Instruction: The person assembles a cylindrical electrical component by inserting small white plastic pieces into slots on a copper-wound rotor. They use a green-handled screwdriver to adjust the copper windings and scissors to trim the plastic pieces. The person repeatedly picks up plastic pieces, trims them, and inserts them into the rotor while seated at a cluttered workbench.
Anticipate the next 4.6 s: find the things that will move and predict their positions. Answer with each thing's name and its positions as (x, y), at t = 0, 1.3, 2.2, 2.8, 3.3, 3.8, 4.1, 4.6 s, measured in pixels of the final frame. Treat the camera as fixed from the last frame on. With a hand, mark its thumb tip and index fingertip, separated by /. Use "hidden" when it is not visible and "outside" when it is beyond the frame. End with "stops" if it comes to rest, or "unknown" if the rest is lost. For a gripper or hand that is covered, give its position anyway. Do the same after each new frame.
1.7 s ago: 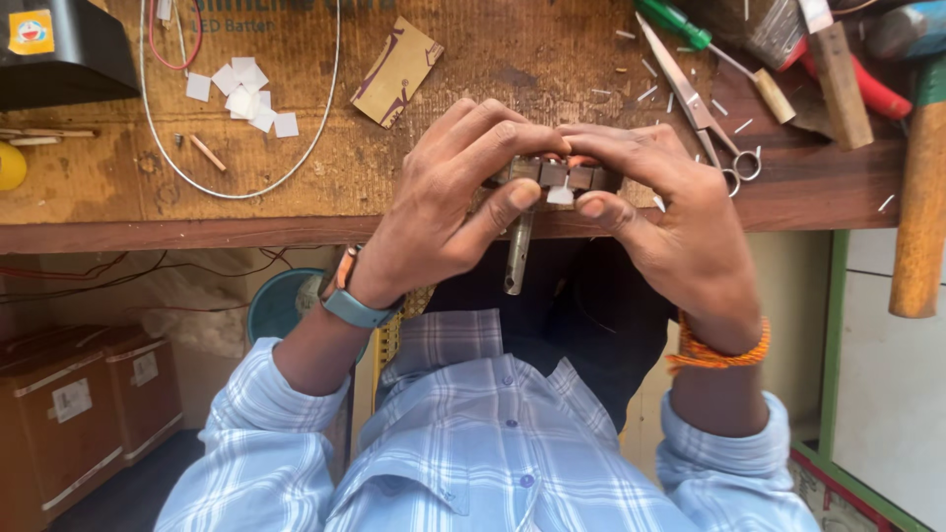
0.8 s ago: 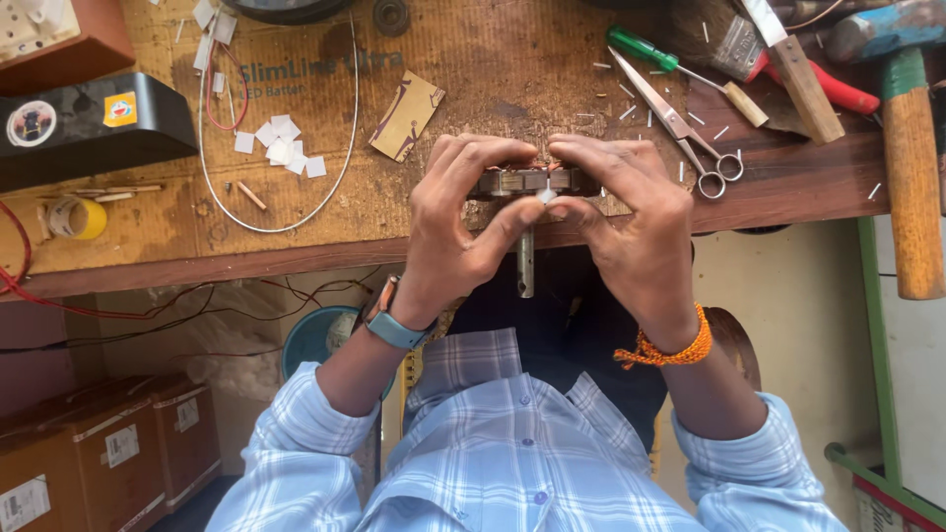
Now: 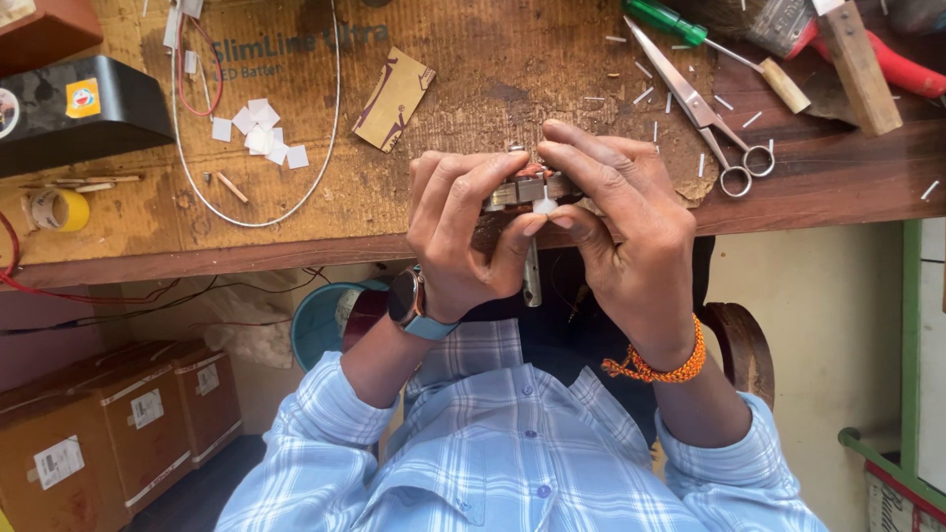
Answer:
copper-wound rotor with shaft: (529, 189) (533, 218) (542, 165) (544, 94) (536, 112) (531, 115) (533, 119) (541, 118)
green-handled screwdriver: (695, 34) (695, 34) (695, 34) (661, 24) (718, 197) (640, 180) (621, 216) (662, 193)
small white plastic piece: (545, 204) (562, 254) hidden hidden hidden hidden hidden hidden
left hand: (547, 210)/(514, 152) (568, 270)/(527, 218) (547, 180)/(524, 126) (549, 116)/(557, 53) (539, 159)/(540, 91) (545, 167)/(543, 87) (558, 155)/(551, 95) (575, 157)/(570, 92)
right hand: (540, 205)/(552, 140) (551, 250)/(567, 198) (583, 176)/(572, 166) (699, 28)/outside (711, 207)/(746, 161) (628, 198)/(655, 153) (601, 216)/(614, 173) (662, 197)/(663, 155)

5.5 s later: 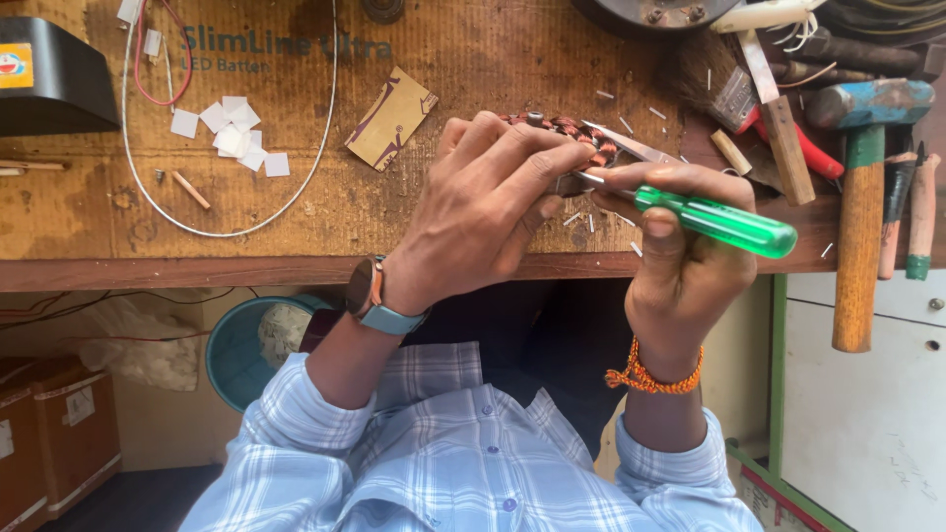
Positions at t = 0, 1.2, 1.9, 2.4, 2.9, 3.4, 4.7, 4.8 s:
copper-wound rotor with shaft: (544, 151) (520, 153) (515, 148) (515, 149) (518, 151) (516, 150) (534, 149) (535, 151)
green-handled screwdriver: (677, 207) (738, 200) (652, 213) (628, 192) (638, 166) (811, 242) (632, 247) (631, 250)
left hand: (556, 197)/(581, 142) (528, 200)/(530, 139) (541, 186)/(515, 135) (550, 187)/(531, 131) (556, 195)/(536, 139) (553, 191)/(523, 145) (533, 173)/(575, 130) (532, 174)/(576, 128)
right hand: (659, 210)/(664, 168) (755, 208)/(729, 191) (640, 216)/(640, 185) (600, 194)/(614, 167) (599, 161)/(618, 132) (822, 272)/(814, 210) (606, 241)/(615, 214) (608, 248)/(620, 217)

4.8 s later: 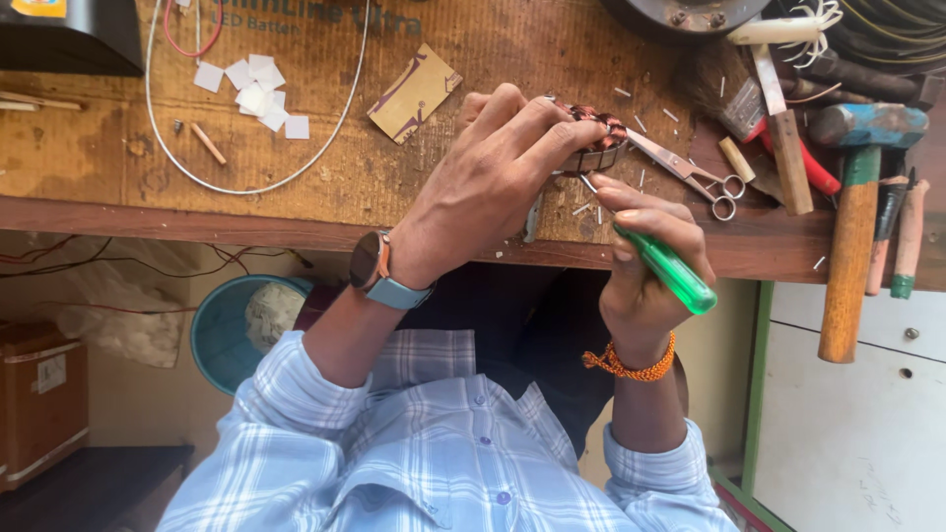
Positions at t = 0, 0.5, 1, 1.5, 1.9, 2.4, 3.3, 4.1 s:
copper-wound rotor with shaft: (556, 139) (556, 141) (556, 142) (547, 140) (550, 138) (539, 140) (531, 146) (531, 141)
green-handled screwdriver: (641, 241) (629, 245) (637, 244) (681, 220) (630, 247) (728, 132) (660, 129) (660, 129)
left hand: (549, 163)/(598, 119) (552, 162)/(602, 119) (543, 157)/(607, 118) (550, 181)/(592, 127) (556, 167)/(596, 127) (543, 187)/(565, 105) (529, 193)/(550, 119) (436, 110)/(418, 55)
right hand: (619, 237)/(632, 210) (607, 233)/(618, 205) (607, 229)/(621, 211) (666, 221)/(670, 199) (601, 233)/(615, 203) (748, 114)/(726, 85) (548, 190)/(553, 99) (615, 185)/(630, 120)

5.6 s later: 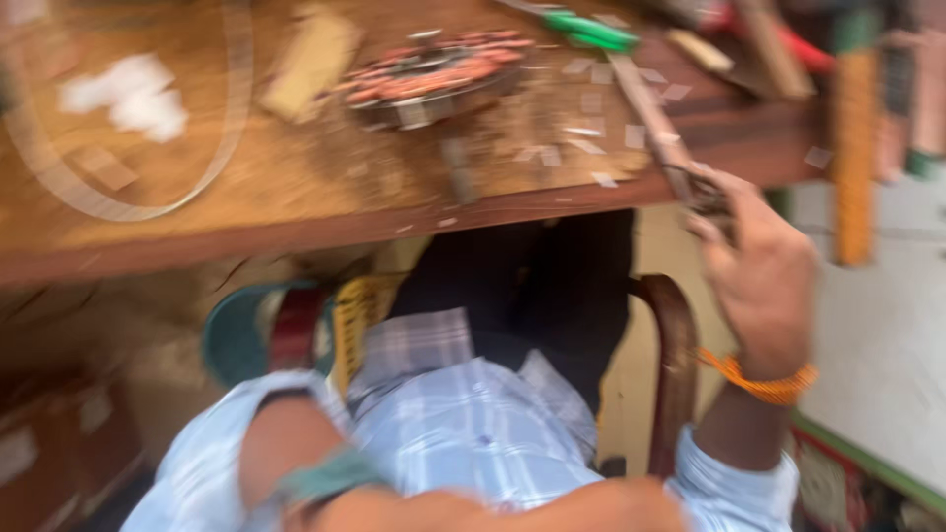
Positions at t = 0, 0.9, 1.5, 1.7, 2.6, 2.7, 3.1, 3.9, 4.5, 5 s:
metal scissors: (668, 145) (591, 284) (546, 284) (550, 283) (545, 264) (572, 256) (733, 245) (585, 256) (551, 265) (690, 170)
small white plastic piece: hidden (557, 222) (546, 233) (544, 231) (537, 212) (541, 202) (581, 226) (570, 216) (542, 203) (505, 191)
left hand: outside (541, 218)/(548, 195) (538, 222)/(542, 216) (536, 219)/(542, 211) (533, 196)/(537, 187) (534, 190)/(541, 184) (564, 222)/(566, 215) (560, 206)/(567, 192) (532, 193)/(534, 187) (487, 186)/(494, 180)
right hand: (691, 223)/(708, 170) (536, 364)/(524, 298) (522, 384)/(501, 316) (531, 387)/(507, 318) (535, 359)/(514, 310) (547, 343)/(531, 288) (597, 255)/(636, 211) (539, 334)/(528, 260) (536, 369)/(516, 299) (638, 258)/(667, 193)

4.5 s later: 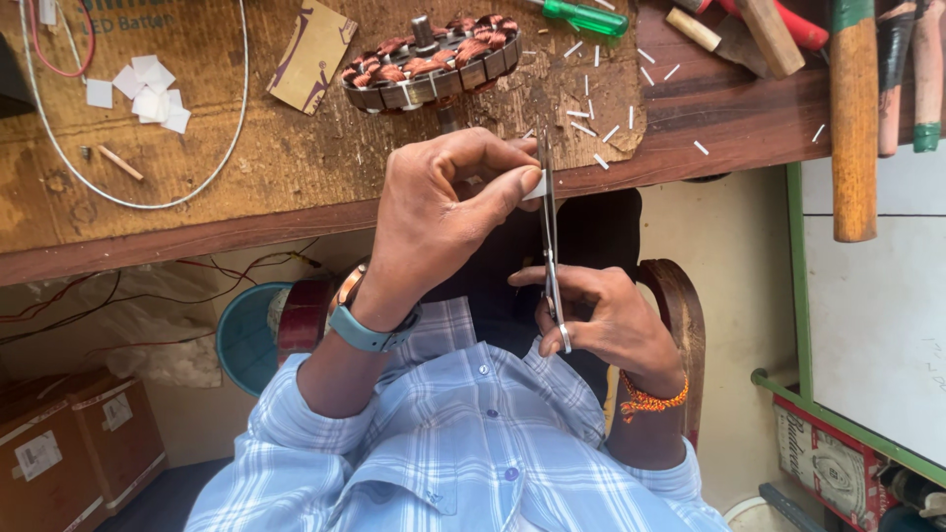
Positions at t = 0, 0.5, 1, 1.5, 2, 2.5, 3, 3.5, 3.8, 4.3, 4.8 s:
metal scissors: (550, 248) (685, 149) (606, 70) (616, 73) stops
small white plastic piece: (537, 185) (500, 174) (498, 204) (493, 211) (508, 206) (511, 219) (524, 226) (515, 210) (506, 189) (547, 201) (520, 192)
left hand: (526, 175)/(528, 169) (482, 168)/(489, 164) (482, 195)/(492, 174) (484, 208)/(487, 198) (497, 210)/(503, 203) (499, 213)/(500, 203) (508, 229)/(514, 221) (501, 213)/(499, 204) (498, 203)/(493, 195) (537, 207)/(536, 194) (505, 200)/(501, 189)
right hand: (538, 352)/(517, 284) (637, 240)/(664, 175) (611, 121)/(603, 84) (498, 216)/(505, 201) (512, 212)/(528, 203) (521, 210)/(530, 196) (524, 222)/(537, 212) (519, 207)/(532, 190) (515, 187)/(522, 175) (548, 200)/(558, 184) (524, 188)/(535, 177)

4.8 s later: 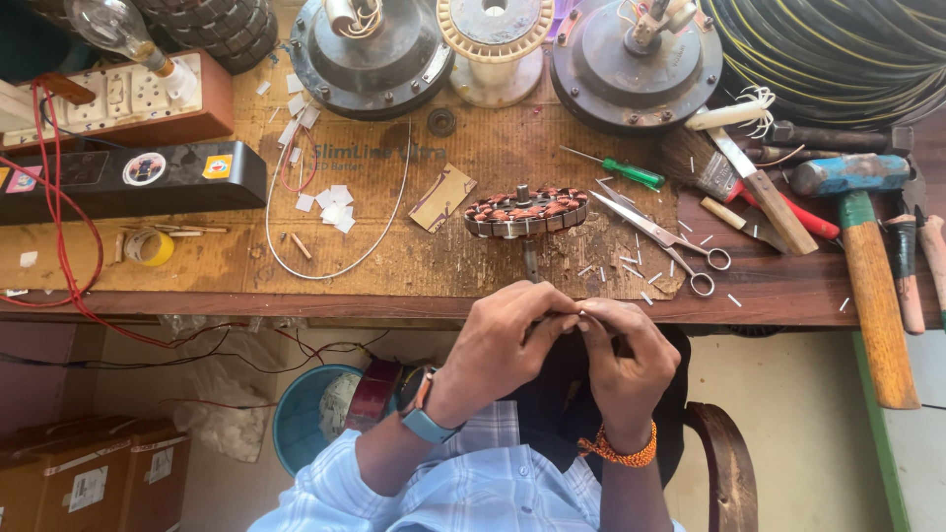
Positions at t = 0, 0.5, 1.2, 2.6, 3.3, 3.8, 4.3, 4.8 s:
copper-wound rotor with shaft: (526, 213) (526, 213) (526, 213) (526, 213) (526, 213) (526, 213) (531, 214) (536, 231)
small white plastic piece: (581, 315) (573, 338) (586, 338) (574, 329) (559, 371) (578, 360) (642, 319) (576, 226)
left hand: (569, 319)/(567, 309) (567, 339)/(564, 329) (579, 343)/(574, 335) (561, 336)/(555, 321) (556, 397)/(551, 373) (574, 363)/(575, 330) (536, 229)/(547, 175) (542, 256)/(542, 157)
right hand: (584, 313)/(594, 306) (571, 343)/(583, 335) (586, 339)/(600, 336) (576, 324)/(588, 315) (578, 377)/(572, 377) (604, 360)/(589, 357) (647, 316)/(659, 314) (583, 225)/(594, 223)

